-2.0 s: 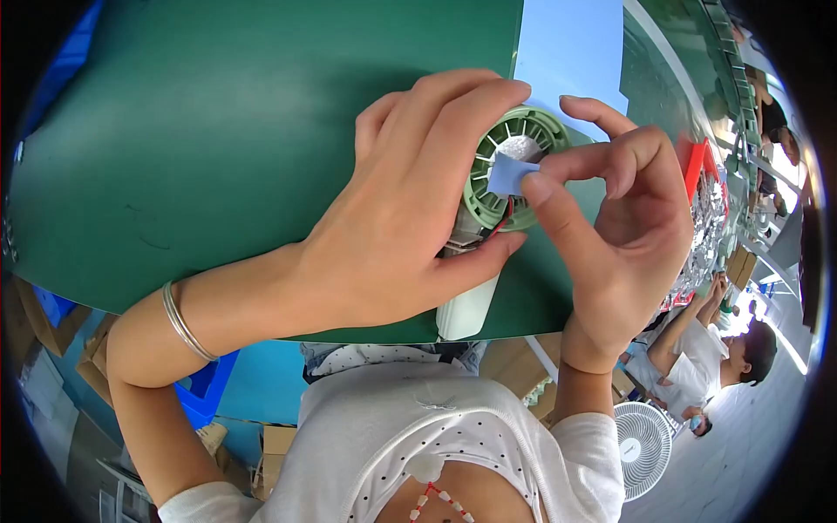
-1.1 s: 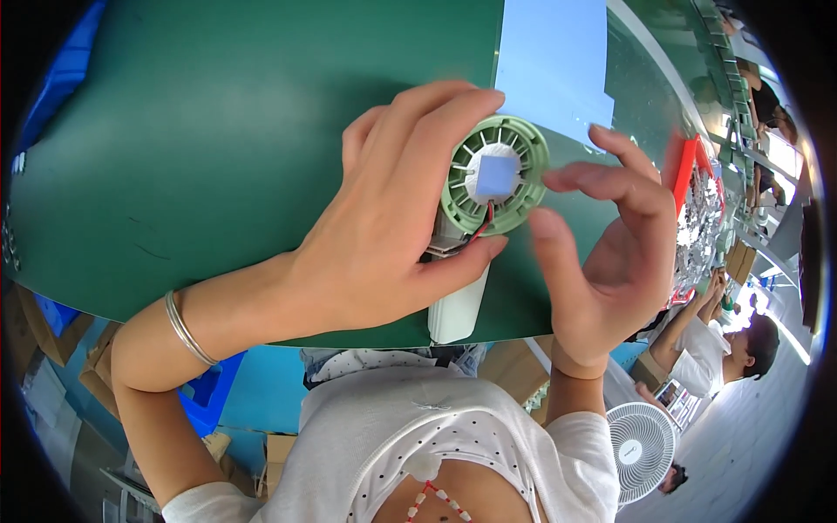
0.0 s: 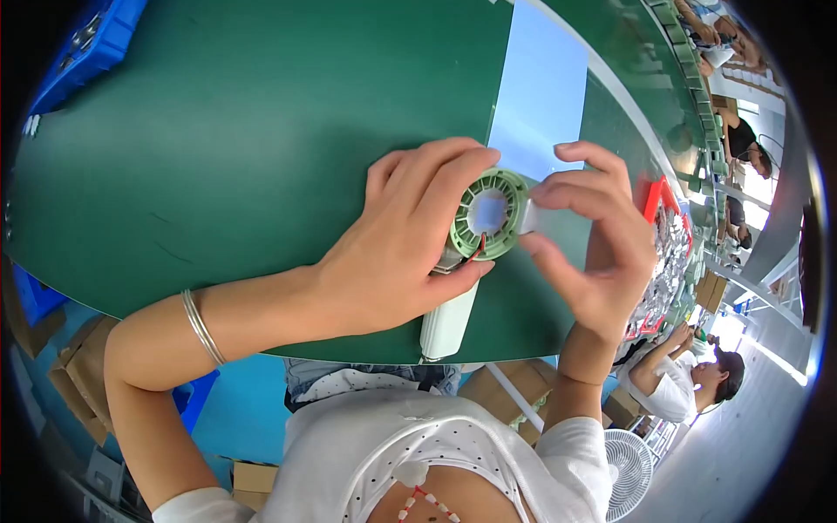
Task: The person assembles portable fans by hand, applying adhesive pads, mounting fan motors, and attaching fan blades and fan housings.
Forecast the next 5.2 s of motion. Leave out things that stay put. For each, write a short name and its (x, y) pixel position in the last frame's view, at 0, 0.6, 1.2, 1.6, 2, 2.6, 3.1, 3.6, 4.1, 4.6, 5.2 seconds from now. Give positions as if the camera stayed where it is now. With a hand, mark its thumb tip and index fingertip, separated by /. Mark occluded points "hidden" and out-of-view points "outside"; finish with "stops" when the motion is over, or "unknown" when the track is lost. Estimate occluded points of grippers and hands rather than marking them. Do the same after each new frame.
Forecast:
square silver metal block: (527, 217) (495, 212) (490, 206) (463, 211) stops
small blue adhesive pad: hidden hidden hidden (577, 160) (576, 155) (583, 165) (513, 230) (494, 218) (500, 218) (494, 214) (484, 209)
white square wired chip: (415, 251) (415, 251) (415, 251) (415, 251) (415, 251) (415, 251) (415, 251) (415, 251) (415, 251) (415, 251) (449, 289)
right hand: (528, 237)/(542, 198) (501, 240)/(512, 200) (495, 229)/(500, 193) (593, 162)/(600, 152) (583, 152)/(587, 151) (586, 169)/(603, 171) (523, 237)/(580, 234) (510, 228)/(560, 229) (514, 226)/(563, 230) (505, 232)/(535, 215) (453, 293)/(469, 287)

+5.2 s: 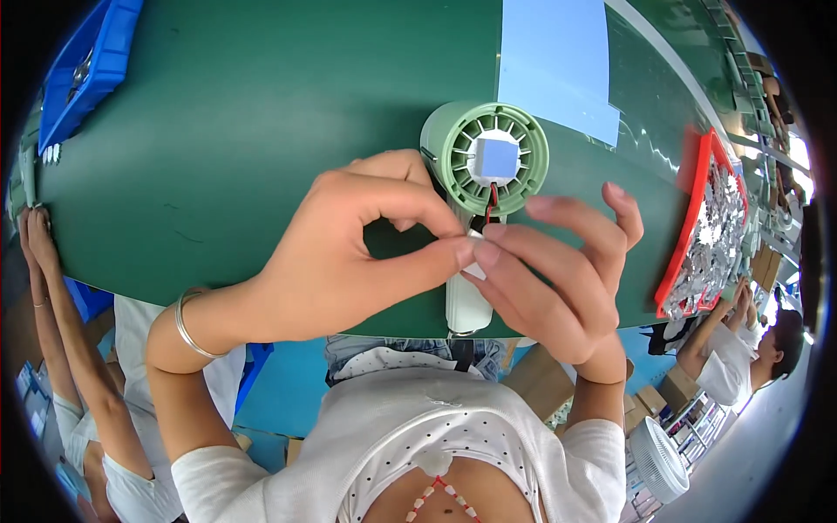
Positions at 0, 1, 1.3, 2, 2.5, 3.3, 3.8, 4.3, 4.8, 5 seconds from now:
green handheld fan: (481, 203) (480, 209) (480, 213) (487, 212) (491, 212) (482, 212) (496, 227) (491, 223) stops
white square wired chip: (476, 256) (523, 167) (528, 167) (518, 160) (513, 162) (500, 168) stops
small blue adhesive pad: hidden hidden hidden hidden hidden hidden hidden (615, 131) (539, 196) (521, 186)
left hand: (454, 263)/(448, 249) (478, 233)/(492, 94) (481, 232)/(498, 107) (481, 226)/(503, 106) (478, 224)/(498, 106) (471, 235)/(482, 112) (497, 242)/(509, 125) (478, 241)/(496, 121) (482, 242)/(502, 117) (483, 241)/(505, 118)
right hand: (473, 259)/(481, 250) (522, 187)/(526, 146) (522, 187)/(526, 146) (512, 204)/(523, 144) (511, 192)/(514, 137) (619, 115)/(622, 108) (626, 123)/(629, 117) (621, 134)/(640, 133) (552, 200)/(617, 198) (533, 193)/(600, 197)

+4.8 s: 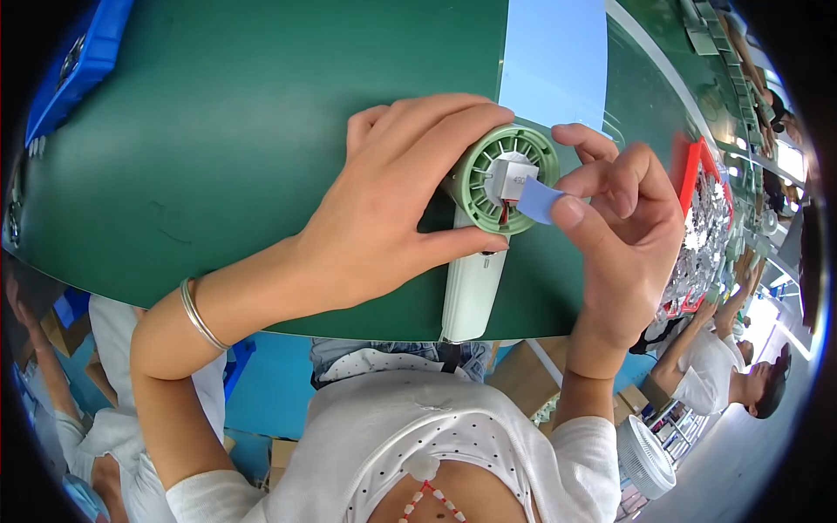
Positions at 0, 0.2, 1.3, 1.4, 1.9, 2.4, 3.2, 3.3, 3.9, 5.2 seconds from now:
small blue adhesive pad: (539, 201) (520, 191) (517, 183) (509, 185) stops
round silver metal cap: hidden hidden hidden hidden hidden hidden outside outside (575, 207) (612, 220)
right hand: (551, 206)/(616, 205) (533, 198)/(599, 204) (533, 204)/(565, 171) (542, 213)/(577, 162) (508, 204)/(522, 155) (558, 199)/(605, 127) (590, 194)/(641, 138) (590, 206)/(653, 144) (559, 238)/(652, 181) (570, 243)/(658, 181)

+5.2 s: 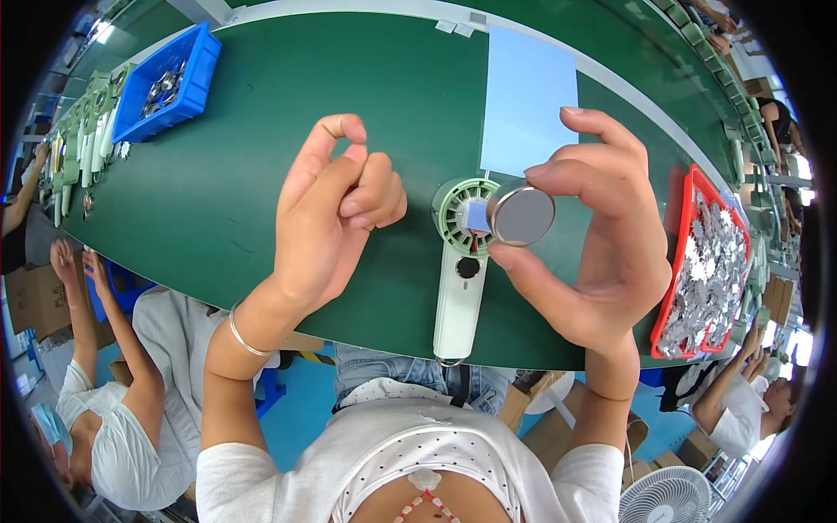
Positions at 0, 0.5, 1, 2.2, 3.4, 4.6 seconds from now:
green handheld fan: (464, 261) (464, 261) (464, 252) (393, 223) (250, 69) outside
round silver metal cap: (521, 213) (506, 215) (485, 215) (406, 167) (406, 167) hidden
left hand: (357, 146)/(369, 136) (475, 271)/(466, 130) (479, 268)/(495, 170) (423, 226)/(391, 107) (270, 100)/(241, 80) outside
right hand: (505, 241)/(535, 174) (503, 245)/(508, 188) (496, 243)/(490, 193) (518, 260)/(552, 177) (531, 256)/(546, 198) (505, 266)/(525, 205)

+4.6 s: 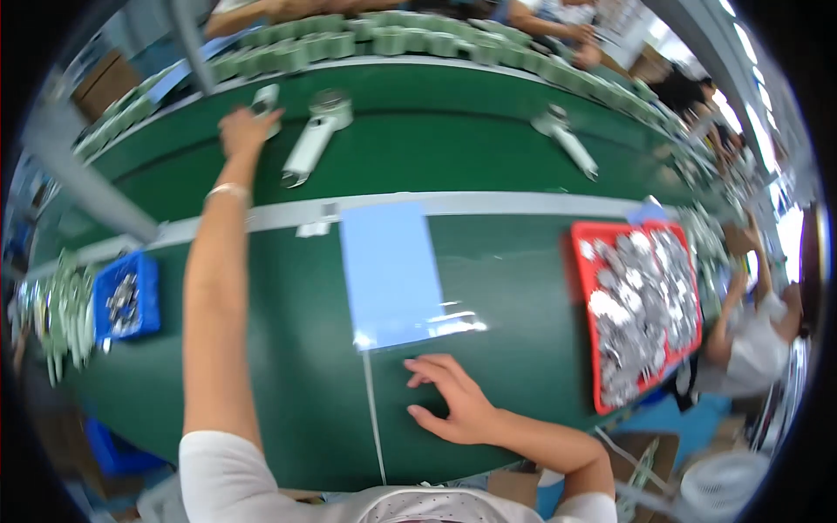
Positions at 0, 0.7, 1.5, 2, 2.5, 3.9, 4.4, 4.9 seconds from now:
green handheld fan: (264, 105) (356, 431) (345, 400) (385, 412) (392, 416) (370, 393) stops
left hand: (291, 109)/(255, 116) (314, 418)/(348, 347) (345, 366)/(358, 314) (354, 393)/(365, 322) (350, 393)/(360, 326) (370, 393)/(357, 332) (369, 392)/(359, 334) unknown
right hand: (419, 405)/(415, 359) (390, 444)/(375, 394) (405, 322)/(405, 305) (574, 271)/(578, 254) (608, 272)/(616, 271) (396, 371)/(378, 347) (384, 414)/(386, 370) (387, 407)/(386, 369)

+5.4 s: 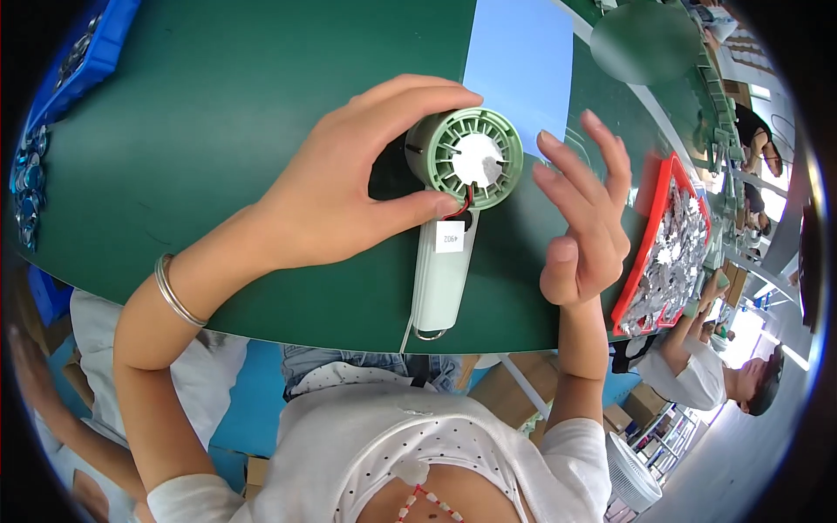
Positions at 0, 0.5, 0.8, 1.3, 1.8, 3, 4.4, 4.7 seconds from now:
green handheld fan: (456, 209) (449, 206) (452, 216) (452, 216) (452, 216) (456, 214) (441, 224) (444, 223)
toothed silver metal disc: (476, 160) (468, 153) (472, 152) (474, 151) (462, 154) (476, 161) (439, 165) (439, 165)
left hand: (435, 205)/(473, 103) (438, 208)/(469, 112) (430, 209)/(443, 175) (446, 239)/(456, 199) (431, 217)/(455, 188) (445, 217)/(469, 112) (420, 216)/(438, 120) (421, 215)/(439, 119)
right hand: (549, 238)/(523, 165) (484, 256)/(485, 174) (484, 239)/(479, 162) (482, 225)/(474, 167) (461, 236)/(471, 166) (468, 246)/(470, 173) (446, 230)/(457, 186) (444, 231)/(457, 185)

